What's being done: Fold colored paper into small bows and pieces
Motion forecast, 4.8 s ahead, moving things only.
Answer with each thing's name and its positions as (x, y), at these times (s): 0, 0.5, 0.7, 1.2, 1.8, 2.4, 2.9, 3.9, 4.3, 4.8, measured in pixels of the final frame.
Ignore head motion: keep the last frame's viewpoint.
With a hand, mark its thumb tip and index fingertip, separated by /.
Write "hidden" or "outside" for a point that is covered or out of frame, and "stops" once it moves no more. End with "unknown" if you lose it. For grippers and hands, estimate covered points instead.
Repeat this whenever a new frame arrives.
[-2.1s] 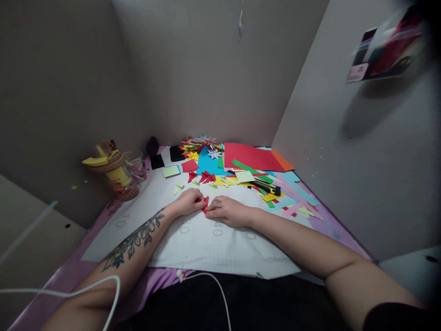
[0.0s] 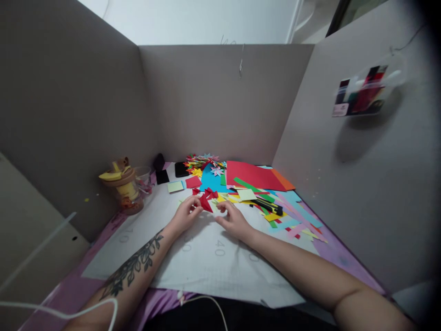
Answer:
small red folded paper: (205, 204) (209, 209) (208, 208) (207, 212) (205, 210) (209, 222) stops
left hand: (202, 207)/(200, 210) (207, 210)/(202, 208) (210, 215)/(205, 201) (206, 210)/(202, 202) (206, 214)/(205, 207) (206, 218)/(208, 220) (205, 218)/(209, 220) (209, 224)/(213, 225) (207, 221)/(210, 223) (208, 222)/(210, 222)
right hand: (216, 218)/(216, 209) (214, 217)/(216, 222) (215, 216)/(218, 222) (215, 219)/(217, 223) (220, 215)/(219, 218) (219, 221)/(214, 218) (217, 224)/(214, 219) (217, 228)/(216, 224) (218, 229)/(219, 224) (217, 227)/(215, 223)

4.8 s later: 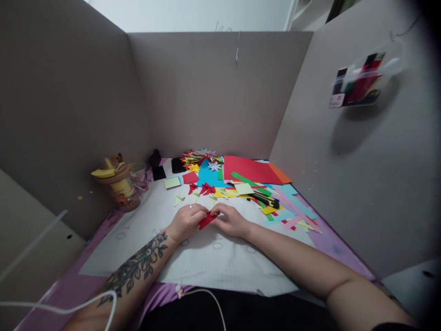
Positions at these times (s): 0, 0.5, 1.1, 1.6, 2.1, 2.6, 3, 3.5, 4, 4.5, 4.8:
small red folded paper: (207, 220) (203, 217) (203, 211) stops
left hand: (205, 216)/(207, 217) (202, 213)/(204, 215) (203, 213)/(204, 207) (206, 216)/(208, 211) (204, 218)/(208, 211) (205, 214)/(207, 210) (205, 214)/(205, 205) (205, 215)/(206, 207) (205, 216)/(206, 208) (207, 213)/(207, 207) (208, 215)/(208, 200)
right hand: (214, 221)/(212, 217) (215, 217)/(213, 218) (214, 215)/(213, 214) (215, 214)/(213, 215) (216, 216)/(213, 214) (217, 213)/(214, 213) (217, 212)/(214, 214) (217, 211)/(215, 214) (214, 213)/(213, 215) stops

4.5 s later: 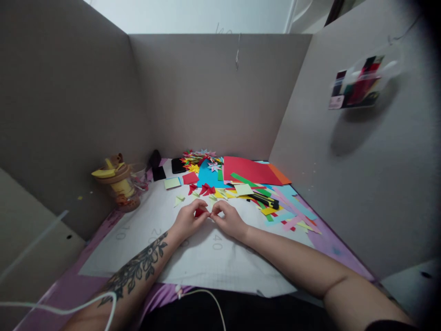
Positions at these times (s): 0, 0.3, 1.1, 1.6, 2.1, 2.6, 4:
small red folded paper: (202, 211) (205, 210) (216, 210) stops
left hand: (207, 213)/(207, 207) (208, 215)/(208, 201) (206, 211)/(206, 211) (207, 213)/(211, 212) (206, 216)/(215, 213) (206, 211)/(207, 212) (207, 212)/(206, 213)

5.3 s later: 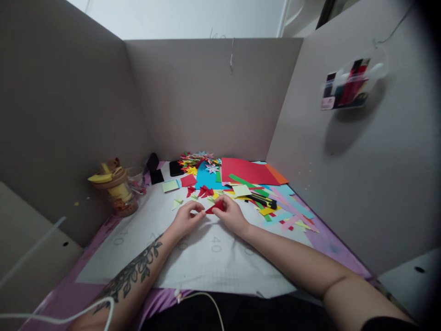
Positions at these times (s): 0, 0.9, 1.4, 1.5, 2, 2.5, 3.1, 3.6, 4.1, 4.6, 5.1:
small red folded paper: (215, 208) (208, 199) (209, 208) (208, 208) (208, 205) (208, 209) (209, 210) (209, 214) (207, 219) (208, 218) (205, 210)
left hand: (204, 212)/(203, 212) (204, 206)/(202, 212) (206, 207)/(203, 213) (205, 207)/(201, 214) (201, 204)/(198, 200) (207, 212)/(204, 205) (205, 212)/(207, 213) (205, 211)/(206, 210) (206, 212)/(207, 217) (206, 213)/(207, 218) (201, 205)/(201, 210)
right hand: (215, 209)/(216, 204) (212, 207)/(214, 200) (209, 210)/(213, 213) (208, 213)/(211, 214) (210, 213)/(213, 215) (209, 214)/(211, 213) (210, 213)/(212, 211) (213, 214)/(211, 211) (213, 216)/(209, 216) (212, 212)/(210, 213) (217, 208)/(216, 211)

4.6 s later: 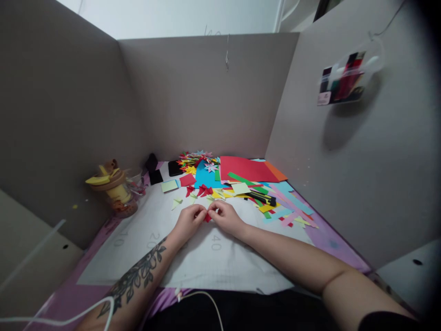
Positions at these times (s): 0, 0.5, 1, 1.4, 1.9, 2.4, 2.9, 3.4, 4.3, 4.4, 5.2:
small red folded paper: (207, 217) (205, 209) (204, 207) (210, 210) (210, 212) (209, 208) (207, 211) (209, 213) stops
left hand: (205, 212)/(207, 217) (200, 204)/(200, 209) (199, 206)/(202, 203) (202, 210)/(206, 208) (206, 213)/(209, 207) (202, 209)/(203, 207) (202, 212)/(202, 211) (207, 213)/(209, 213) (206, 212)/(207, 215) (205, 212)/(207, 215) (206, 216)/(206, 211)
right hand: (211, 211)/(209, 212) (216, 206)/(216, 209) (216, 210)/(213, 202) (216, 207)/(214, 201) (213, 205)/(212, 208) (211, 204)/(212, 206) (209, 209)/(209, 208) (213, 210)/(211, 212) (213, 213)/(212, 216) (212, 214)/(211, 216) (212, 211)/(213, 211)

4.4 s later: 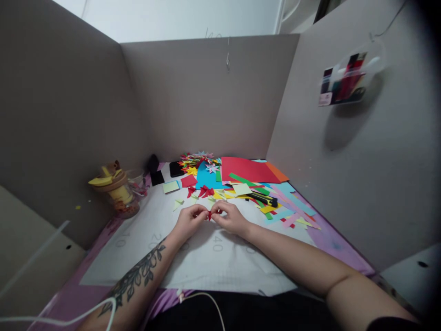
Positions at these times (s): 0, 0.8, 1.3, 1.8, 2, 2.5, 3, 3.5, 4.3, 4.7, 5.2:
small red folded paper: (209, 215) (207, 215) (209, 220) (204, 211) (207, 214) (209, 216) (210, 218) (189, 201) (198, 212) (202, 216) (204, 211)
pale green folded paper piece: (211, 200) (211, 200) (211, 200) (211, 200) (211, 200) (211, 200) (211, 200) (214, 199) (205, 216) (209, 218) (211, 206)
left hand: (207, 213)/(209, 216) (208, 217)/(207, 212) (208, 216)/(209, 219) (200, 205)/(200, 209) (204, 210)/(202, 208) (208, 215)/(204, 206) (211, 218)/(210, 212) (191, 199)/(191, 202) (199, 208)/(199, 211) (203, 213)/(202, 217) (204, 210)/(204, 211)
right hand: (214, 215)/(213, 217) (213, 212)/(215, 212) (214, 217)/(213, 217) (216, 209)/(218, 207) (217, 209)/(217, 207) (214, 215)/(214, 212) (214, 217)/(214, 212) (219, 201)/(216, 203) (210, 217)/(204, 215) (210, 212)/(209, 213) (217, 205)/(214, 205)

